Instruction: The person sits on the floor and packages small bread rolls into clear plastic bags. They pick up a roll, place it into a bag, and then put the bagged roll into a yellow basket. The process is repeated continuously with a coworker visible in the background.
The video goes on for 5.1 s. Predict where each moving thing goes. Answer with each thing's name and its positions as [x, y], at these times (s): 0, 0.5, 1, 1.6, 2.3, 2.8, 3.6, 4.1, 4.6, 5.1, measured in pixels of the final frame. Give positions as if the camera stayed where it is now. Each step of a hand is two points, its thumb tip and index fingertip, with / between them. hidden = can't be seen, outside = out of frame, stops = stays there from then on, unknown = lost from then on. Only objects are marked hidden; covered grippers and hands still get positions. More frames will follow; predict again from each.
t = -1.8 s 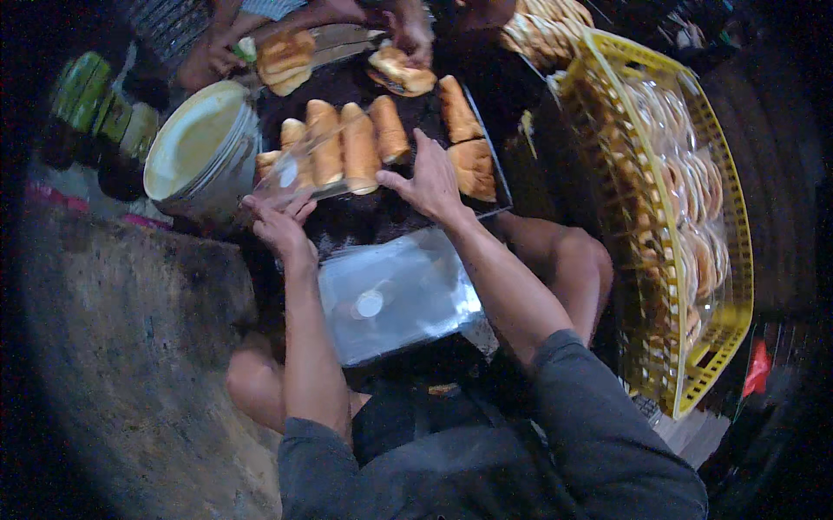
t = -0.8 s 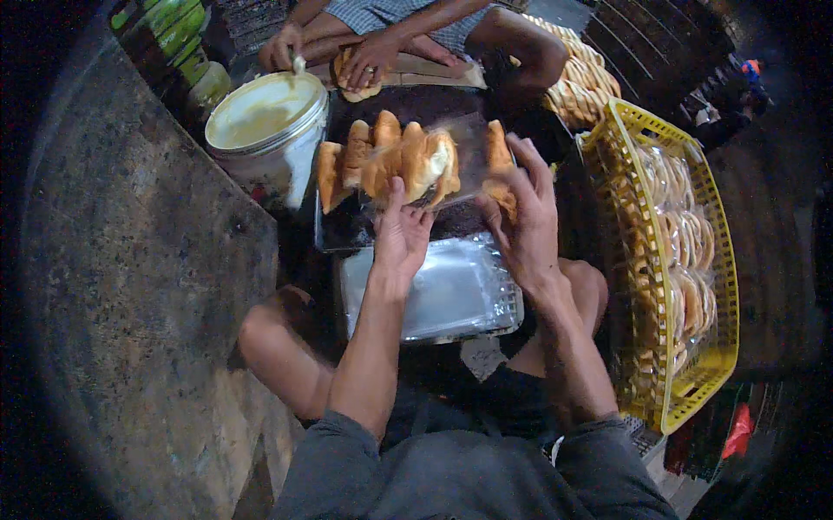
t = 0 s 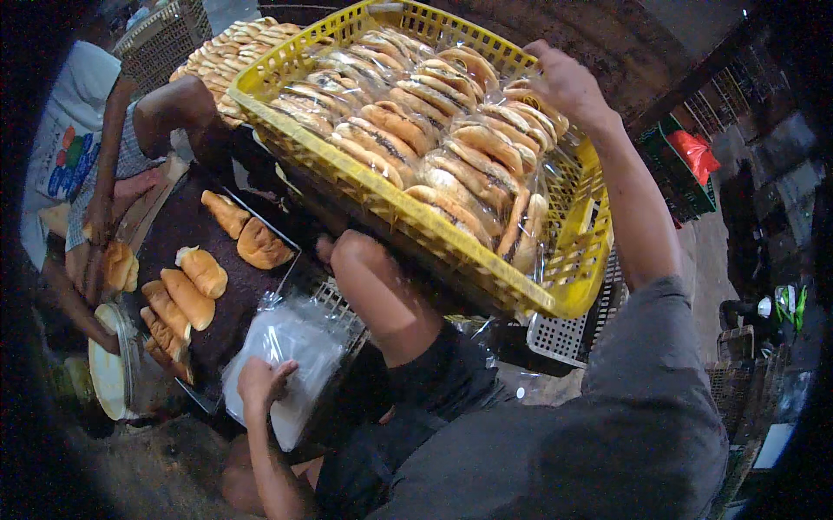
golden bread roll: [202, 270] [202, 270] [202, 270] [197, 270] [223, 273] [188, 331] [564, 147] [572, 166] stops
clear plastic bag: hidden [277, 359] [181, 358] [167, 349] [182, 310] [195, 325] [564, 147] [572, 166] stops
clear plastic bag: hidden hidden hidden hidden hidden hidden hidden [294, 347] [229, 283] [172, 358]
left hand: [296, 364]/[277, 386] [270, 387]/[271, 409] [206, 375]/[205, 398] [147, 381]/[151, 369] [141, 363]/[155, 332] [178, 375]/[181, 349] [294, 374]/[270, 391] [290, 352]/[268, 363] [183, 337]/[210, 308] [173, 400]/[180, 380]
right hand: [530, 79]/[531, 54] [507, 99]/[515, 94] [194, 373]/[180, 331] [193, 299]/[202, 257] [216, 238]/[223, 229] [201, 372]/[147, 343] [555, 117]/[572, 130] [235, 323]/[219, 266] [246, 284]/[250, 285] [220, 283]/[225, 259]

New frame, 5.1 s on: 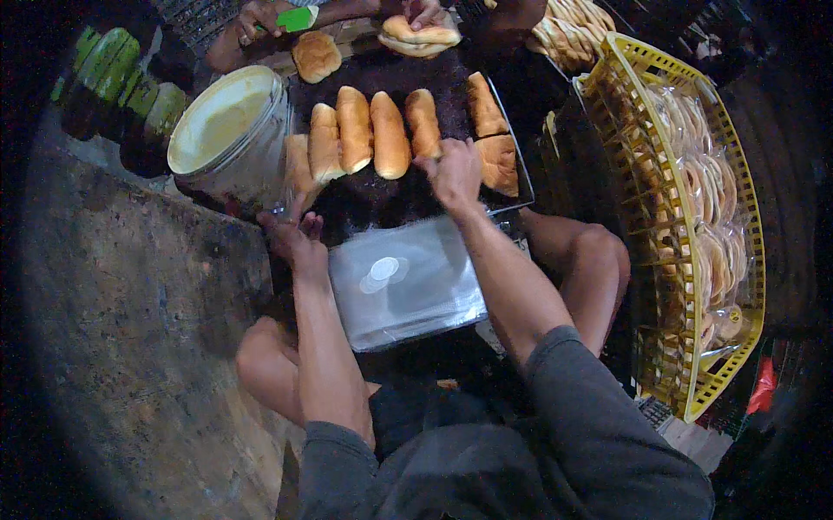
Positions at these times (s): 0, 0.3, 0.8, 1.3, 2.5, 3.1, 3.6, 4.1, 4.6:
golden bread roll: [423, 125] [492, 162] [440, 165] [552, 159] [737, 303] stops
golden bread roll: hidden hidden hidden [431, 143] [431, 143] [436, 134] [453, 157] [423, 175] [723, 351]
clear plastic bag: [289, 175] [349, 148] [438, 165] [539, 152] [737, 303] stops
clear plastic bag: hidden hidden hidden hidden [404, 156] [279, 170] [426, 156] [422, 174] [722, 350]
left hand: [264, 214]/[285, 202] [270, 176]/[294, 168] [376, 173]/[389, 152] [416, 211]/[434, 197] [334, 146]/[344, 150] [256, 181]/[281, 180] [317, 168]/[348, 144] [363, 182]/[374, 158] [443, 269]/[407, 278]
right hand: [421, 160]/[442, 145] [544, 148]/[534, 120] [502, 164]/[504, 131] [589, 225]/[640, 150] [472, 178]/[464, 184] [447, 144]/[461, 132] [500, 141]/[478, 134] [430, 232]/[433, 169] [764, 334]/[778, 334]

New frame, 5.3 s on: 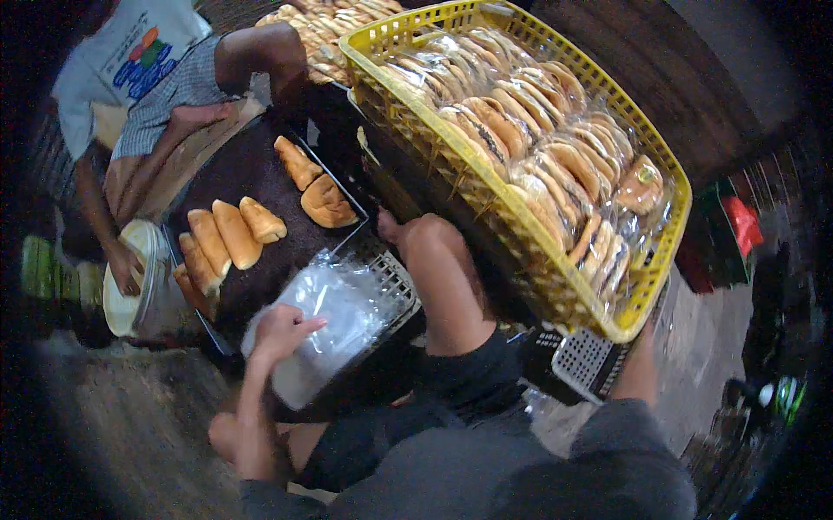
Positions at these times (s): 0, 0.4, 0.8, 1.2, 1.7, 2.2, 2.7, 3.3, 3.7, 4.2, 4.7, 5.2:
clear plastic bag: [319, 318] [251, 303] [230, 271] [144, 289] [142, 270] [151, 258] [169, 291] [174, 280] [192, 305] [312, 228] [326, 187] [207, 291]
gray perforated plastic crate: [588, 357] [637, 333] [738, 270] [578, 101] [545, 127] [581, 71] [631, 33] [647, 126] [520, 183] [471, 228] stops
left hand: [321, 326]/[294, 333] [270, 315]/[251, 334] [234, 265]/[231, 286] [147, 277]/[157, 305] [146, 268]/[155, 295] [163, 253]/[171, 277] [176, 300]/[178, 315] [163, 281]/[171, 293] [204, 299]/[199, 320] [337, 251]/[303, 257] [267, 202]/[284, 203] [167, 323]/[190, 307]
right hand: [635, 266]/[640, 268] [579, 290]/[586, 290] [761, 337]/[769, 317] [683, 194]/[702, 164] [592, 187]/[630, 154] [644, 125]/[661, 107] [662, 53]/[677, 51] [775, 112]/[774, 108] [579, 202]/[600, 213] [443, 227]/[445, 221] [357, 188]/[350, 198] [265, 246]/[274, 213]

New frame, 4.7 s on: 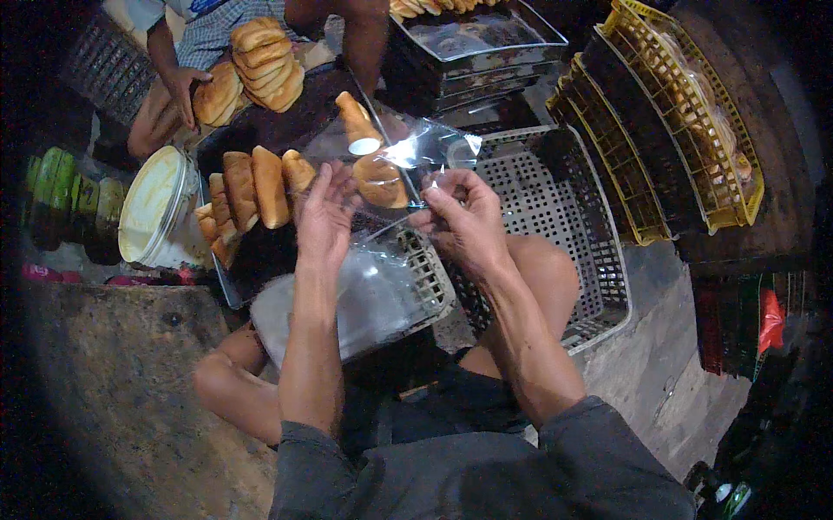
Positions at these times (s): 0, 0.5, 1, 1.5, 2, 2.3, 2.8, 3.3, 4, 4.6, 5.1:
golden bread roll: [298, 177] [303, 172] [338, 205] [289, 208] [477, 181] [475, 190] stops
golden bread roll: [269, 186] [269, 186] [269, 186] [269, 186] [269, 186] [269, 186] [269, 186] [294, 165] [319, 199] [506, 171] [490, 186]
clear plastic bag: [397, 159] [232, 237] [288, 218] [297, 203] [477, 181] [475, 190] stops
clear plastic bag: hidden hidden hidden hidden [334, 297] [330, 298] [316, 222] [199, 272] [312, 206] [506, 171] [490, 186]
clear plastic bag: hidden hidden hidden hidden hidden hidden hidden hidden hidden [339, 289] [294, 259]
left hand: [322, 162]/[342, 166] [183, 264]/[213, 249] [195, 247]/[220, 227] [265, 227]/[293, 200] [370, 309]/[343, 334] [366, 312]/[350, 331] [256, 233]/[280, 227] [174, 287]/[185, 274] [254, 228]/[281, 201] [366, 299]/[333, 311] [363, 275]/[343, 285]
right hand: [436, 174]/[424, 182] [310, 205]/[328, 170] [371, 167]/[377, 132] [339, 236]/[331, 184] [477, 188]/[498, 173] [433, 161]/[437, 144] [380, 228]/[378, 237] [304, 188]/[321, 170] [350, 205]/[361, 159] [500, 183]/[524, 160] [376, 268]/[374, 232]

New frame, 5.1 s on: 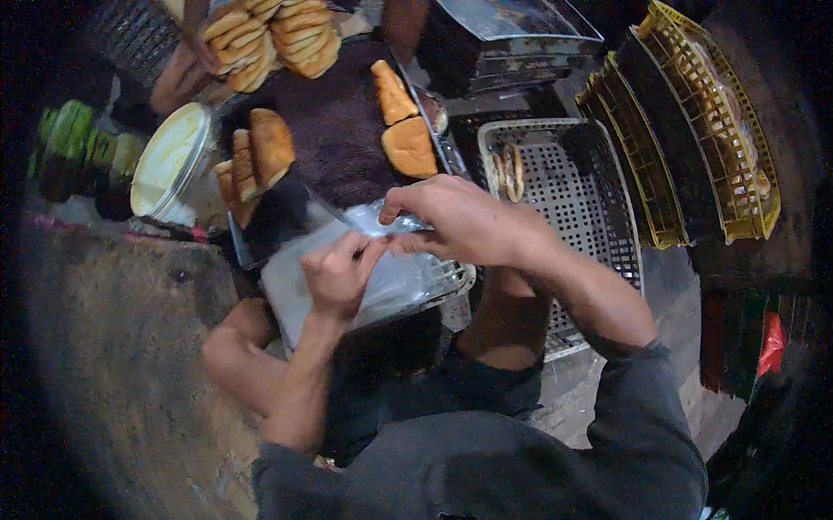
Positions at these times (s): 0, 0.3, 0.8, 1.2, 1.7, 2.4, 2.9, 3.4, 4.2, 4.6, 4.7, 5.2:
golden bread roll: [271, 146] [271, 146] [266, 145] [355, 163] [353, 135] [543, 175] [526, 172] stops
golden bread roll: [243, 164] [243, 164] [243, 164] [243, 164] [243, 164] [243, 164] [243, 164] [245, 163] [348, 163] [426, 127] [496, 104] [546, 169]
clear plastic bag: [312, 224] [325, 141] [217, 230] [251, 196] [339, 142] [543, 175] [526, 172] stops
clear plastic bag: hidden hidden hidden hidden hidden [359, 263] [307, 192] [194, 244] [326, 169] [414, 127] [481, 98] [547, 168]
left hand: [385, 244]/[362, 254] [260, 174]/[287, 168] [168, 249]/[189, 241] [181, 240]/[202, 223] [276, 166]/[312, 144] [373, 283]/[344, 299] [364, 212]/[372, 221] [151, 260]/[164, 255] [250, 207]/[287, 170] [398, 118]/[418, 119] [472, 124]/[475, 143] [372, 297]/[346, 313]
right hand: [403, 235]/[403, 199] [365, 159]/[371, 166] [268, 179]/[289, 139] [385, 112]/[381, 102] [400, 162]/[416, 106] [532, 165]/[553, 154] [383, 205]/[387, 199] [238, 193]/[262, 158] [399, 138]/[403, 114] [470, 174]/[486, 97] [501, 155]/[527, 99] [533, 134]/[549, 128]

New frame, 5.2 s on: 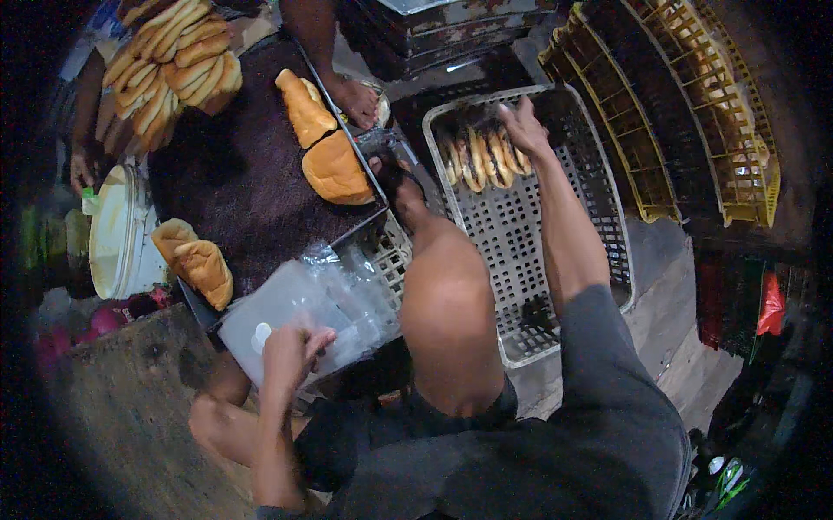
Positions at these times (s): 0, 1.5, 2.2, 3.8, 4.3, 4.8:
golden bread roll: [206, 270] [219, 202] [314, 203] [535, 145] stops
golden bread roll: hidden hidden hidden [179, 229] [179, 229] [199, 203]
clear plastic bag: [306, 312] [158, 309] [289, 193] [535, 145] stops
clear plastic bag: hidden hidden hidden [303, 299] [189, 261] [165, 309]
left hand: [332, 334]/[311, 352] [144, 355]/[153, 321] [223, 261]/[245, 207] [340, 308]/[321, 320] [141, 274]/[158, 264] [144, 364]/[156, 329]
right hand: [496, 110]/[516, 98] [231, 214]/[231, 179] [326, 187]/[359, 117] [391, 266]/[374, 207] [199, 219]/[230, 236] [208, 216]/[213, 187]

